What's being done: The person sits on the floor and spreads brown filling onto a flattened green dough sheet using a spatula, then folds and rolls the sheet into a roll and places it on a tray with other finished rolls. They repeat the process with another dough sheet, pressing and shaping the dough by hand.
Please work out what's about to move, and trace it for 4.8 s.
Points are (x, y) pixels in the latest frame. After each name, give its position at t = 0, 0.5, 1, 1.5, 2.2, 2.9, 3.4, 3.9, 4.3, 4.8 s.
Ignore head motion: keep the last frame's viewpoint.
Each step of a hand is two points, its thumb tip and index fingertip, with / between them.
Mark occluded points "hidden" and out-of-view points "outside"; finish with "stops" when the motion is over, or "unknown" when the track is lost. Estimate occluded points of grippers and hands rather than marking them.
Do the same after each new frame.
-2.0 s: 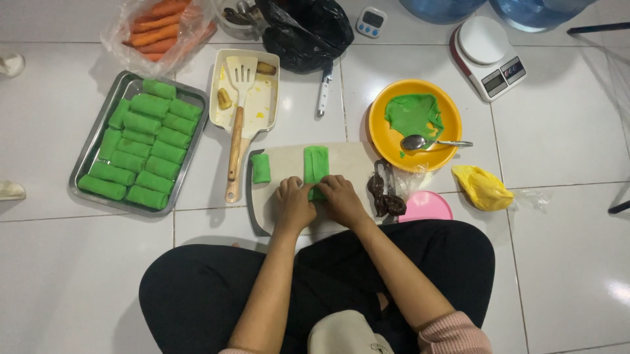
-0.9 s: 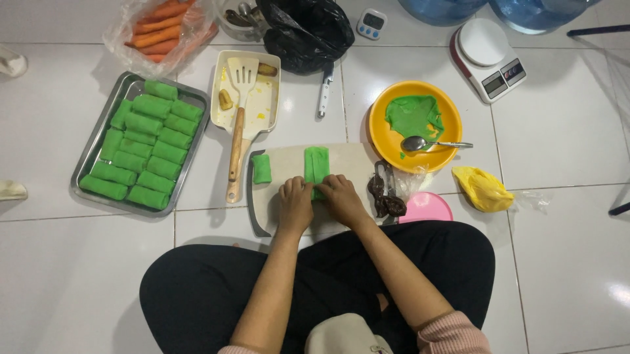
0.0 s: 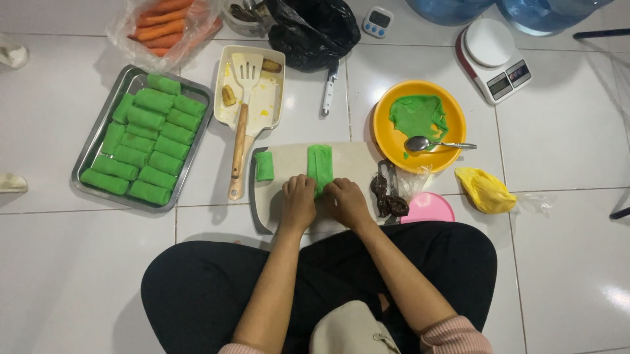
left hand: (306, 201)/(313, 190) (310, 203)/(312, 196) (311, 202)/(314, 197) (313, 199)/(318, 192) (313, 197)/(318, 188) (313, 196)/(318, 184) (318, 199)/(319, 183) (323, 193)/(319, 184) (316, 182)/(316, 177) (314, 185)/(319, 179)
right hand: (331, 199)/(326, 193) (326, 199)/(322, 196) (331, 200)/(323, 192) (328, 201)/(321, 189) (330, 201)/(322, 187) (334, 195)/(325, 184) (333, 195)/(325, 183) (333, 192)/(325, 182) (330, 184)/(326, 178) (340, 182)/(331, 173)

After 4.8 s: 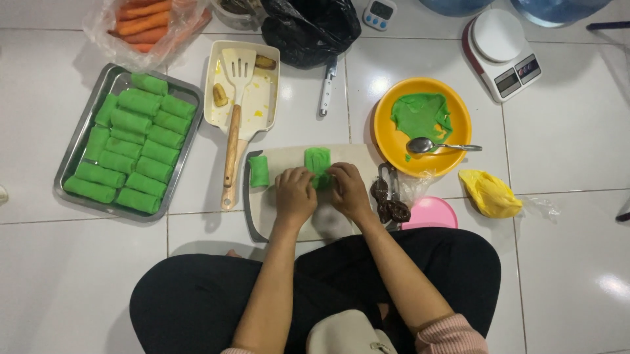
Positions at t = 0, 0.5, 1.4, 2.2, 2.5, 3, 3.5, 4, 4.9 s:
green crepe roll: (317, 167) (317, 165) (318, 163) (318, 166) (318, 166) (321, 164) (320, 164) (315, 160) (313, 193)
left hand: (309, 184)/(314, 178) (310, 189)/(313, 177) (312, 187)/(315, 170) (312, 187)/(313, 170) (309, 184)/(309, 167) (313, 175)/(311, 168) (311, 169)/(306, 162) (303, 170)/(298, 152) (303, 193)/(309, 178)
right hand: (336, 181)/(327, 172) (328, 190)/(319, 177) (325, 190)/(318, 173) (325, 185)/(324, 172) (328, 185)/(328, 168) (334, 173)/(331, 165) (334, 170)/(331, 162) (324, 177)/(315, 160) (323, 203)/(316, 190)

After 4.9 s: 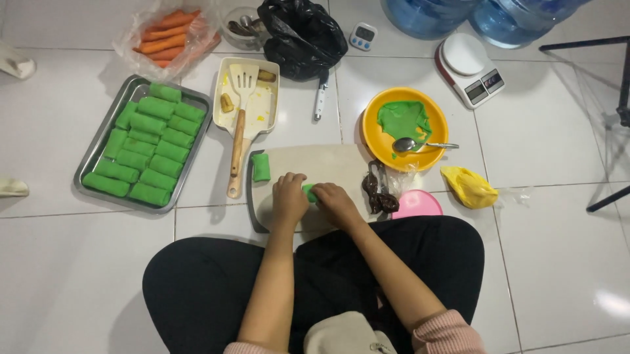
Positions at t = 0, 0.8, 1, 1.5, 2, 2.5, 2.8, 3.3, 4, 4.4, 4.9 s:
green crepe roll: (309, 193) (314, 191) (313, 186) (313, 183) (315, 182) (318, 180) (323, 183) (310, 171) (320, 179) (298, 179) (275, 165)
left hand: (299, 193)/(305, 179) (306, 198)/(310, 182) (307, 192)/(306, 178) (308, 181)/(303, 168) (303, 181)/(301, 171) (314, 189)/(318, 169) (310, 195)/(317, 175) (318, 175)/(311, 160) (313, 187)/(299, 170) (272, 199)/(263, 196) (269, 198)/(268, 204)
right hand: (318, 202)/(311, 189) (323, 197)/(321, 186) (324, 192)/(323, 184) (325, 189)/(323, 174) (336, 181)/(333, 170) (328, 198)/(320, 174) (323, 194)/(321, 174) (332, 182)/(329, 171) (323, 183)/(325, 174) (302, 179)/(306, 176) (277, 167)/(288, 163)

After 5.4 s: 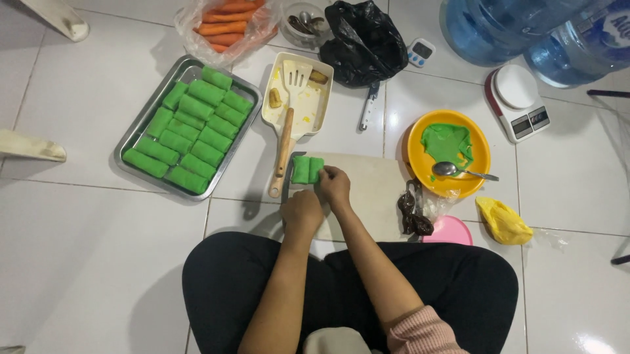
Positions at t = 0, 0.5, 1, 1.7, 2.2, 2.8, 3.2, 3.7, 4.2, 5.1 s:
green crepe sheet with holes: (447, 143) (447, 143) (447, 143) (447, 143) (447, 143) (444, 153) (468, 131) (436, 173) (389, 212) (377, 221)
metal spoon: (463, 172) (463, 172) (463, 172) (457, 173) (441, 189) (445, 189) (447, 189) (478, 187) (470, 179) (470, 179)
left hand: (310, 207)/(309, 211) (315, 207)/(314, 210) (356, 226)/(356, 216) (409, 180)/(413, 176) (413, 160)/(406, 154) (413, 158)/(408, 159) (446, 129)/(444, 126) (418, 161)/(415, 163) (370, 194)/(370, 194) (372, 209)/(369, 211)
right hand: (323, 171)/(325, 169) (338, 185)/(333, 177) (429, 197)/(423, 193) (442, 179)/(445, 170) (426, 187)/(432, 181) (431, 185)/(434, 183) (440, 182)/(442, 180) (449, 175)/(448, 170) (382, 217)/(390, 210) (379, 212)/(381, 207)

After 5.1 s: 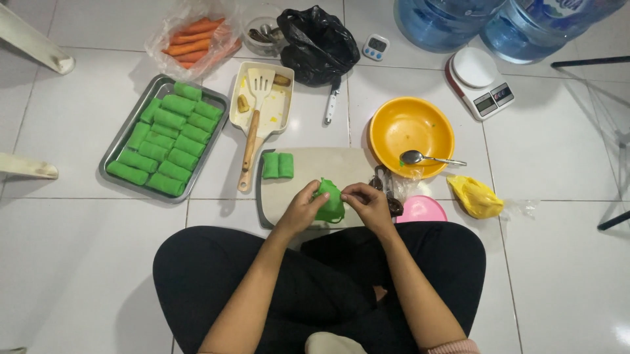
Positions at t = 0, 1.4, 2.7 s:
green crepe sheet with holes: (329, 202) (335, 192) (322, 177)
left hand: (329, 194)/(327, 196) (317, 193)/(316, 194) (304, 203)/(304, 202)
right hand: (342, 198)/(344, 193) (365, 182)/(361, 176) (356, 196)/(349, 195)

